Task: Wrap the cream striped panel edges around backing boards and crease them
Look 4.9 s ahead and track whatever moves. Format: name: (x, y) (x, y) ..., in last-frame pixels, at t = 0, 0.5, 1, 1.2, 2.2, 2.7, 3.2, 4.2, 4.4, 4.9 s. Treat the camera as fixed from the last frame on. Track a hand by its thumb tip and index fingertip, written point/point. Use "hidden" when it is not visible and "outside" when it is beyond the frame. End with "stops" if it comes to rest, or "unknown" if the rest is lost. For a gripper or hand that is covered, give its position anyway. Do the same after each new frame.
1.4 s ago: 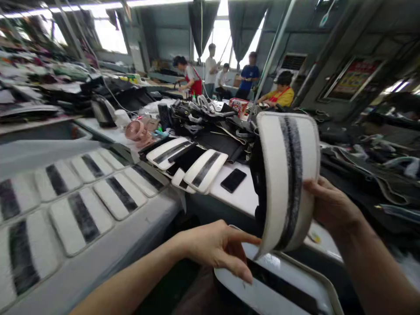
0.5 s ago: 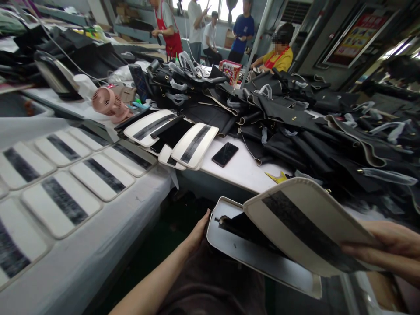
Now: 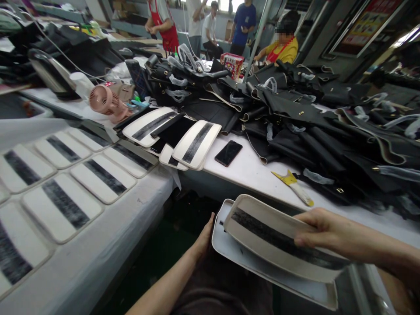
cream panel with black stripe: (299, 229) (276, 239) (285, 229) (329, 217) (272, 227) (269, 222) (275, 229) (274, 247) (275, 245) (280, 249)
pale blue backing board with cream rim: (270, 256) (272, 249) (264, 247) (268, 247) (271, 254) (264, 254) (258, 252) (272, 252) (274, 250) (282, 253)
left hand: (215, 213)/(231, 218) (215, 212)/(228, 214) (214, 212)/(226, 215) (215, 213)/(229, 220) (215, 213)/(226, 216) (216, 215)/(227, 220) (217, 218)/(225, 219) (214, 214)/(233, 218) (215, 216)/(218, 209) (219, 218)/(218, 226)

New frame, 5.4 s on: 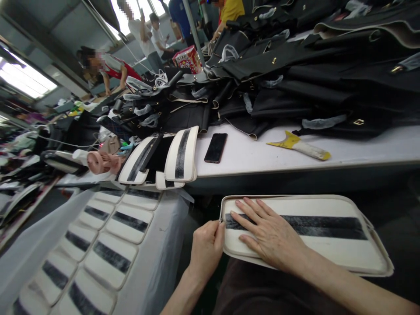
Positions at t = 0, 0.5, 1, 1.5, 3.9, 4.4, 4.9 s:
cream panel with black stripe: (299, 228) (301, 228) (301, 227) (301, 227) (293, 229) (292, 227) (290, 227)
pale blue backing board with cream rim: (302, 236) (304, 237) (305, 236) (303, 234) hidden hidden (288, 230)
left hand: (224, 224)/(226, 235) (222, 220)/(221, 227) (226, 218)/(221, 222) (229, 219)/(220, 219) (343, 261)/(357, 248) (359, 266)/(388, 263) (366, 269)/(395, 261)

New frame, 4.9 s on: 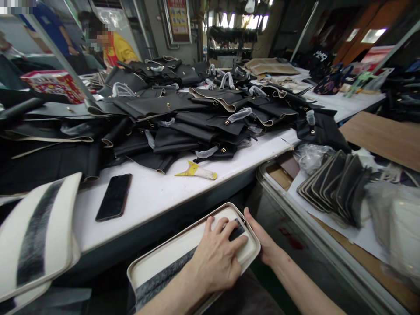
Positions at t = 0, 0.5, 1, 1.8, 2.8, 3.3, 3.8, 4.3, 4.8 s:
cream panel with black stripe: (195, 260) (191, 262) (191, 261) (188, 265) (200, 254) (234, 226) (231, 238) (197, 260) (198, 255)
pale blue backing board with cream rim: (196, 263) (194, 264) (193, 265) (190, 268) (201, 257) (235, 228) (232, 241) (198, 266) (201, 262)
left hand: (240, 262)/(249, 243) (238, 260)/(246, 243) (240, 260)/(243, 239) (235, 247)/(239, 234) (234, 244)/(242, 228) unknown
right hand: (243, 212)/(230, 223) (245, 224)/(246, 234) (245, 225)/(242, 232) (245, 231)/(237, 225) (236, 228)/(243, 223) (241, 239)/(244, 223) (241, 239)/(242, 219) (235, 226)/(247, 224) (223, 197)/(227, 212)

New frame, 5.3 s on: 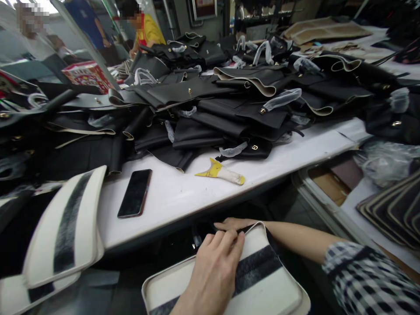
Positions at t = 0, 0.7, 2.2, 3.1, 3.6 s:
cream panel with black stripe: (223, 282) (223, 296) (214, 306) outside outside
pale blue backing board with cream rim: (225, 287) (226, 305) outside outside outside
left hand: (233, 253)/(244, 234) (238, 259)/(245, 239) (163, 283)/(170, 270) (146, 300)/(158, 279) outside/(150, 290)
right hand: (216, 224)/(225, 230) (206, 205)/(209, 223) (187, 241)/(205, 247) (158, 264)/(173, 270) (141, 291)/(165, 295)

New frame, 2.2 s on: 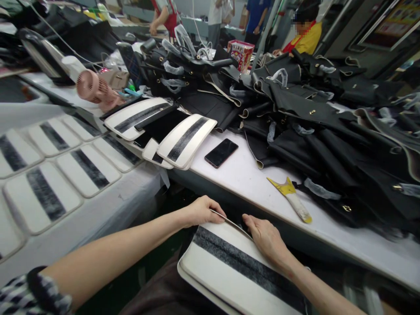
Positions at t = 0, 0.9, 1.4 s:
cream panel with black stripe: (243, 270) (228, 263) (226, 264)
pale blue backing board with cream rim: (240, 278) (224, 271) (223, 271)
left hand: (225, 222)/(225, 219) (212, 219)/(218, 216) (209, 225)/(213, 217)
right hand: (244, 215)/(246, 231) (221, 208)/(218, 219) (209, 212)/(211, 227)

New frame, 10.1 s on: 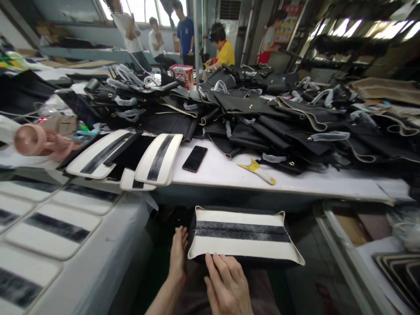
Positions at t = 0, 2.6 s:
yellow scraper with taped handle: (257, 171) (354, 304)
left hand: (181, 226)/(183, 218) (305, 264)/(316, 252)
right hand: (212, 276)/(207, 256) (325, 286)/(317, 298)

